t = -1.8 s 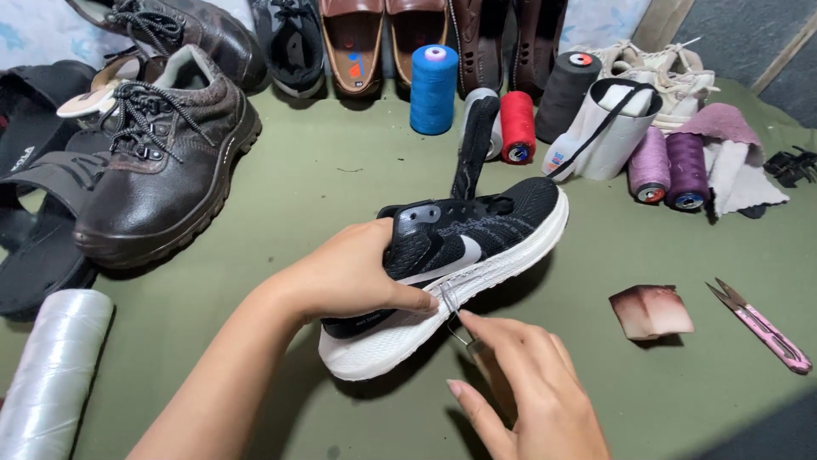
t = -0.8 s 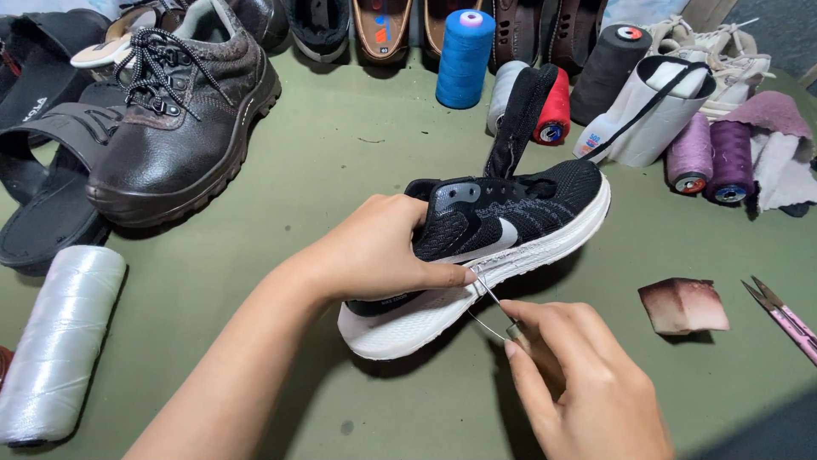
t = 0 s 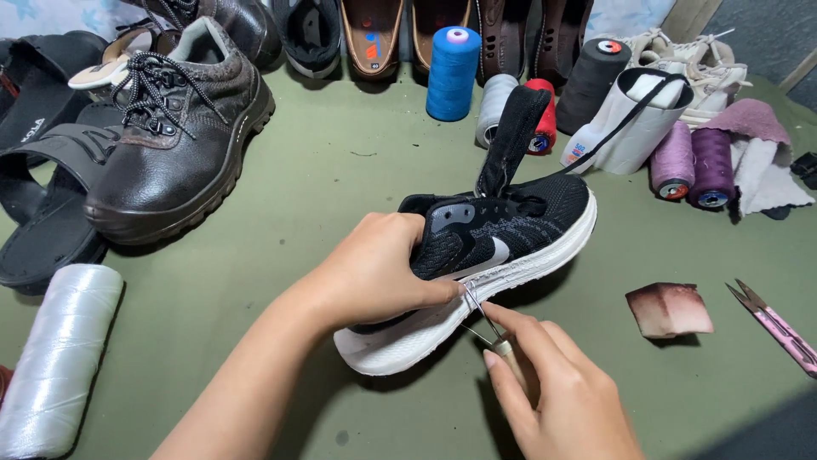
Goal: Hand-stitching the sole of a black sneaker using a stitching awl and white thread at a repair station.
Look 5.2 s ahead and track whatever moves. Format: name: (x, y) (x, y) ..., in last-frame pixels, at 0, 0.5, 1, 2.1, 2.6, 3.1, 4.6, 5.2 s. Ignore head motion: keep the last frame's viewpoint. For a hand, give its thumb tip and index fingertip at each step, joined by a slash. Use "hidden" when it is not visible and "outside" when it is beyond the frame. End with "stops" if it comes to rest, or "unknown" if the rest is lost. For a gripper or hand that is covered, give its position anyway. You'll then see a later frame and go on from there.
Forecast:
black sneaker with white sole: (472, 262) (447, 279) (444, 293) (444, 294) (443, 293) (443, 292) (468, 261) (474, 267)
wooden-handled stitching awl: (513, 362) (505, 399) (510, 410) (505, 420) (503, 417) (499, 437) (489, 365) (493, 374)
length of white thread: (470, 326) (381, 279) (370, 323) (373, 327) (371, 326) (371, 323) (381, 232) (377, 232)
left hand: (451, 289)/(415, 277) (415, 323)/(423, 369) (437, 359)/(437, 364) (439, 360)/(437, 374) (438, 361)/(436, 372) (441, 358)/(436, 369) (424, 309)/(420, 290) (435, 314)/(422, 293)
right hand: (495, 360)/(486, 310) (481, 392)/(474, 355) (502, 413)/(485, 386) (488, 417)/(475, 380) (486, 416)/(478, 384) (498, 414)/(477, 381) (477, 365)/(467, 315) (482, 366)/(468, 327)

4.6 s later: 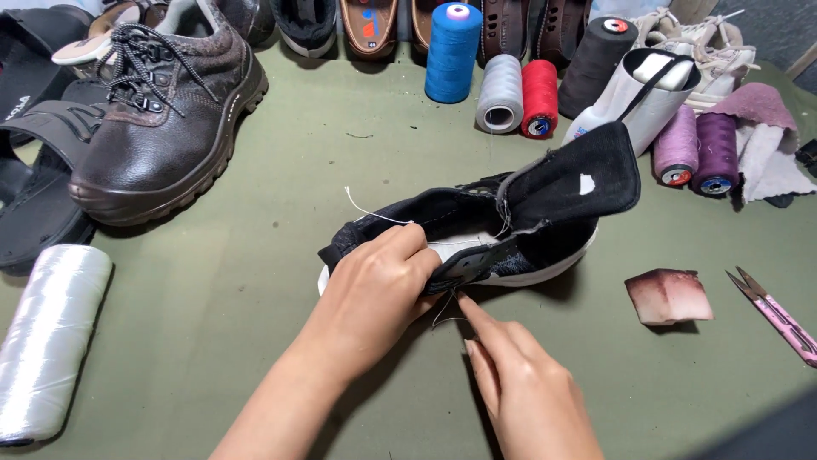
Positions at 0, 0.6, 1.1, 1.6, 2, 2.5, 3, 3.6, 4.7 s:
black sneaker with white sole: (466, 245) (471, 252) (466, 237) (434, 265) (423, 262) (424, 266) (447, 275) (454, 277) (459, 279)
wooden-handled stitching awl: (485, 351) (489, 360) (511, 351) (529, 369) (520, 362) (514, 348) (535, 372) (542, 382) (557, 387)
length of white thread: (377, 215) (374, 214) (437, 313) (451, 312) (443, 301) (444, 289) (466, 307) (473, 321) (483, 324)
left hand: (420, 294)/(416, 275) (431, 299)/(418, 278) (439, 283)/(426, 273) (423, 276)/(408, 286) (403, 273)/(392, 284) (407, 276)/(387, 293) (430, 287)/(395, 317) (446, 293)/(397, 325) (459, 300)/(417, 328)
right hand: (473, 351)/(464, 301) (479, 352)/(464, 313) (500, 352)/(486, 303) (508, 364)/(485, 313) (493, 352)/(472, 310) (486, 341)/(465, 301) (523, 353)/(495, 310) (550, 355)/(507, 325) (554, 363)/(520, 334)

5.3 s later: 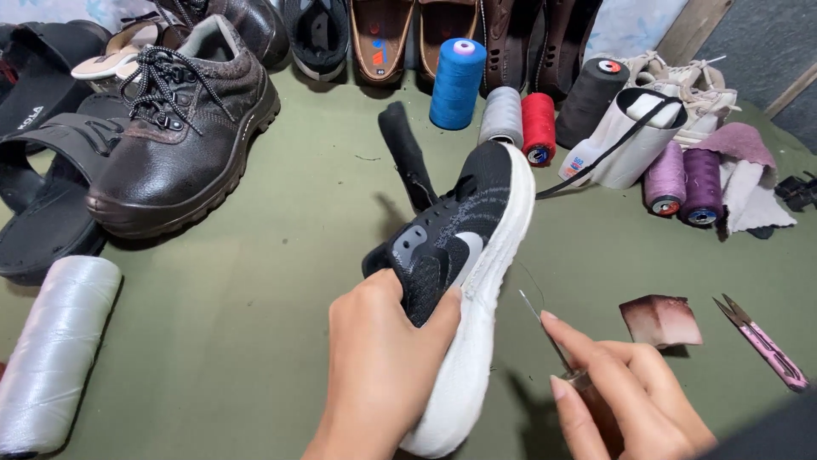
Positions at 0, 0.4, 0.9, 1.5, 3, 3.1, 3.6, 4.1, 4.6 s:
black sneaker with white sole: (460, 281) (480, 288) (490, 266) (495, 266) (489, 288) (479, 290) (462, 308) (458, 308) (444, 306)
wooden-handled stitching awl: (585, 390) (587, 401) (587, 407) (589, 399) (645, 387) (693, 364) (676, 382) (660, 399) (644, 416)
length of white thread: (506, 317) (520, 295) (531, 304) (535, 313) (542, 318) (577, 289) (497, 300) (497, 300) (490, 307)
left hand: (451, 292)/(414, 330) (485, 297)/(471, 312) (496, 315)/(468, 308) (501, 325)/(480, 300) (491, 334)/(465, 338) (488, 331)/(465, 337) (473, 325)/(462, 336) (455, 327)/(456, 325) (445, 331)/(441, 334)
right hand: (568, 377)/(545, 325) (573, 393)/(536, 325) (574, 396)/(541, 328) (578, 381)/(546, 313) (622, 374)/(582, 329) (622, 360)/(585, 314) (563, 347)/(547, 304) (503, 321)/(487, 279) (479, 327)/(476, 287)

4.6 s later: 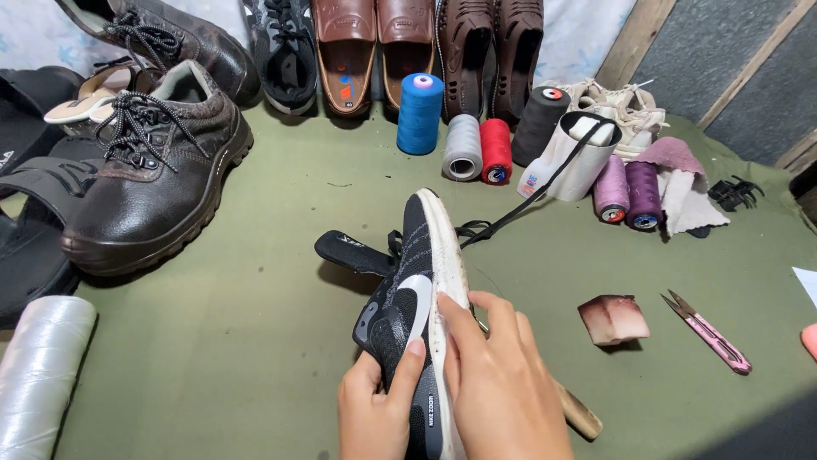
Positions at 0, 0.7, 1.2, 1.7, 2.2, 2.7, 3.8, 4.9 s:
length of white thread: (451, 318) (447, 325) (454, 328) (448, 332) (445, 337) (443, 337) (434, 370) (316, 417)
left hand: (417, 346)/(415, 350) (374, 343)/(359, 393) (338, 343)/(378, 382) (378, 360)/(381, 361) (383, 378)/(382, 358) (386, 376)/(381, 363) (383, 383)/(371, 328) outside
right hand: (447, 340)/(443, 302) (447, 345)/(459, 342) (459, 347)/(470, 355) (464, 346)/(471, 364) (456, 352)/(469, 361) (461, 348)/(467, 369) (454, 364)/(464, 378) (457, 359)/(467, 371)

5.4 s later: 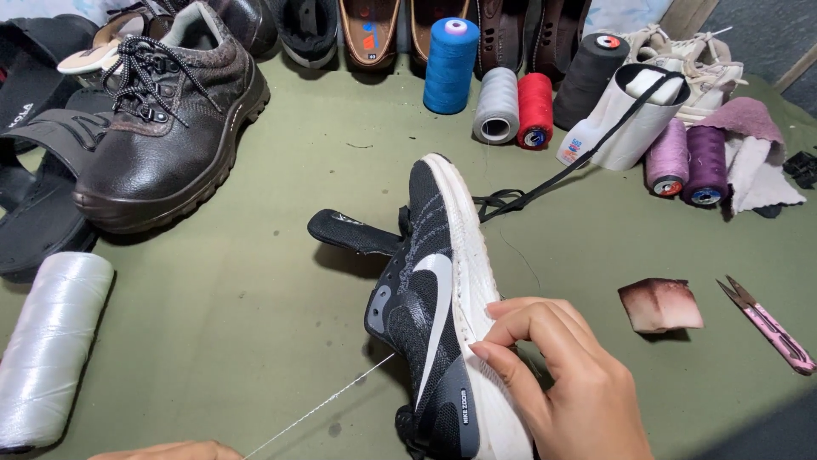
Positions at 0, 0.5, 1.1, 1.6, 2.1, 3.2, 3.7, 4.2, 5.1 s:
black sneaker with white sole: (440, 307) (442, 310) (444, 306) (445, 297) (455, 298) (444, 284) (446, 289) stops
wooden-handled stitching awl: (627, 413) (627, 413) (627, 413) (627, 413) (566, 367) (568, 397) (540, 406) (537, 407) (526, 399)
length of white thread: (325, 402) (355, 419) (497, 356) (493, 330) (463, 357) stops
right hand: (485, 343)/(497, 353) (478, 352)/(499, 373) (498, 349)/(504, 365) (528, 347)/(533, 355) (536, 384)/(549, 338) (555, 398)/(555, 372) (518, 397)/(518, 374) (517, 393)/(514, 374) (504, 389)/(495, 373)

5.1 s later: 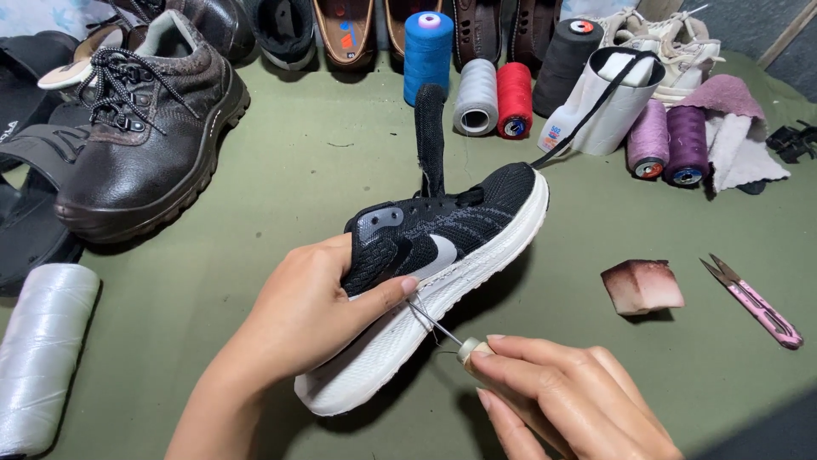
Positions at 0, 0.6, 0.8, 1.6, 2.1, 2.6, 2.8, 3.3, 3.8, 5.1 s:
black sneaker with white sole: (426, 279) (427, 279) (427, 278) (428, 279) (430, 279) (436, 285) (434, 284) (445, 201) (450, 217) (450, 265)
wooden-handled stitching awl: (495, 376) (491, 376) (491, 377) (489, 378) (490, 379) (488, 376) (488, 373) (503, 270) (495, 292) (520, 354)
length of white thread: (434, 337) (434, 337) (434, 337) (434, 337) (434, 337) (434, 337) (434, 337) (458, 269) (461, 303) (404, 274)
left hand: (408, 285)/(391, 282) (410, 299)/(395, 275) (409, 300)/(398, 273) (412, 296)/(386, 292) (419, 286)/(373, 304) (428, 294)/(370, 313) (427, 302)/(382, 306) (436, 220)/(399, 223) (445, 237)/(420, 235) (440, 337)/(440, 324)
right hand: (479, 369)/(469, 354) (479, 369)/(467, 354) (481, 370)/(465, 353) (489, 370)/(474, 352) (494, 364)/(478, 349) (488, 353)/(474, 344) (486, 351)/(466, 339) (485, 276)/(471, 252) (476, 287)/(460, 262) (494, 352)/(473, 331)

